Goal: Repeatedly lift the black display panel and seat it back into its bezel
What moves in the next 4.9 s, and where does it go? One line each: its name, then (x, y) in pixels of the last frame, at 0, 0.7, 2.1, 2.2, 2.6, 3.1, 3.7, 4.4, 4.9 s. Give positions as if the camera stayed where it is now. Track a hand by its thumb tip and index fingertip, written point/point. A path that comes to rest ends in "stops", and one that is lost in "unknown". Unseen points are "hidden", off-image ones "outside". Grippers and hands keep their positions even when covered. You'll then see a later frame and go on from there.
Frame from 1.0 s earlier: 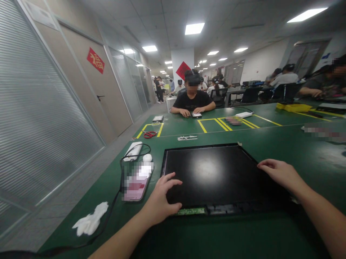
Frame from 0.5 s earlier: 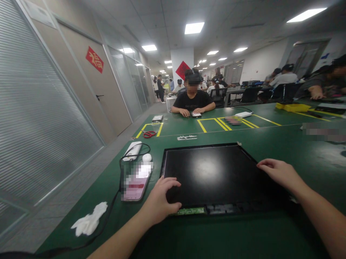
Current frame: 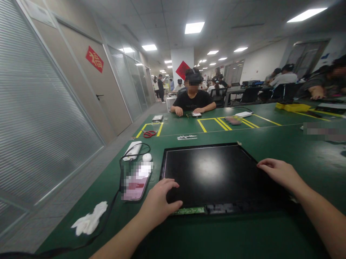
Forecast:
left hand: (178, 202)/(179, 189) (165, 208)/(172, 194) (163, 205)/(174, 193) (167, 205)/(174, 193) (168, 194)/(174, 189) (166, 187)/(171, 185) (161, 186)/(164, 176) stops
right hand: (259, 165)/(258, 167) (259, 165)/(258, 167) (259, 165)/(258, 167) (260, 164)/(258, 168) (259, 164)/(258, 168) (260, 163)/(259, 164) (261, 171)/(254, 165) (267, 175)/(252, 166) (264, 172)/(253, 166)

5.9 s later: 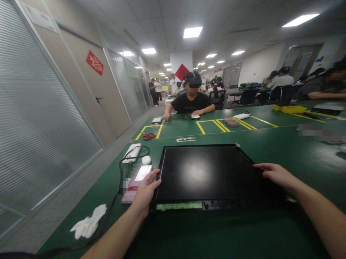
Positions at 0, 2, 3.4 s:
black display panel: (212, 171) (211, 170) (214, 157)
left hand: (160, 180)/(160, 170) (169, 181)/(168, 171) (163, 175)/(165, 163)
right hand: (264, 175)/(251, 167) (262, 174)/(252, 167) (270, 159)/(258, 161)

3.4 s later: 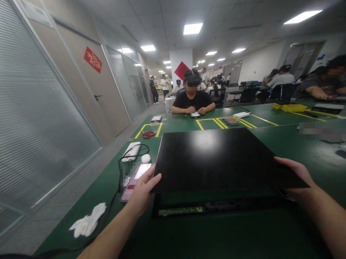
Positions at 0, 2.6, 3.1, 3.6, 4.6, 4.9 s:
black display panel: (214, 156) hidden (257, 143) (218, 158) (208, 165) (209, 167)
left hand: (163, 174)/(164, 162) (174, 198)/(176, 183) (169, 181)/(169, 169) (162, 175)/(164, 165) (162, 179)/(163, 167) (163, 185)/(165, 172)

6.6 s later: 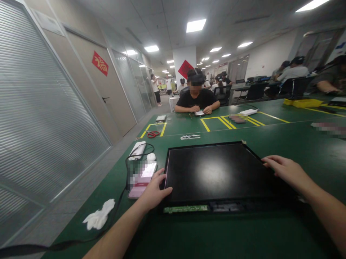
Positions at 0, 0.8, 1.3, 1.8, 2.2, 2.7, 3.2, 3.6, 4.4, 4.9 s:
left hand: (171, 189)/(172, 180) (171, 189)/(171, 179) (172, 190)/(171, 179) (170, 207)/(172, 179) stops

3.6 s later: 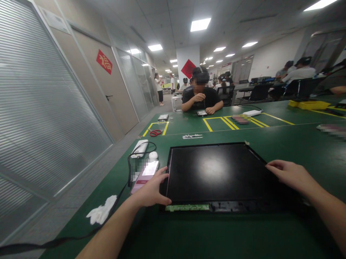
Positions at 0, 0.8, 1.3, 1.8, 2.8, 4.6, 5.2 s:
black display panel: (220, 170) (220, 170) (220, 170) (219, 171) (218, 169) (217, 166) (217, 163)
left hand: (170, 204)/(173, 177) (170, 203)/(173, 176) (170, 204)/(172, 177) (172, 185)/(169, 170) (167, 173)/(166, 159) unknown
right hand: (265, 166)/(266, 169) (266, 166)/(266, 169) (265, 166)/(267, 169) (274, 161)/(273, 163) (270, 168)/(266, 168) (267, 171)/(263, 169) (266, 165)/(264, 162)

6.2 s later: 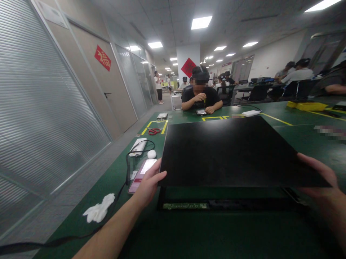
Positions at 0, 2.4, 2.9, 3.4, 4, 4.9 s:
black display panel: (227, 150) hidden hidden (249, 144) (219, 162) (214, 167)
left hand: (168, 172)/(169, 155) (185, 220)/(188, 188) (184, 219)/(189, 187) (170, 170)/(166, 158) (167, 171)/(169, 159) (170, 173)/(170, 162)

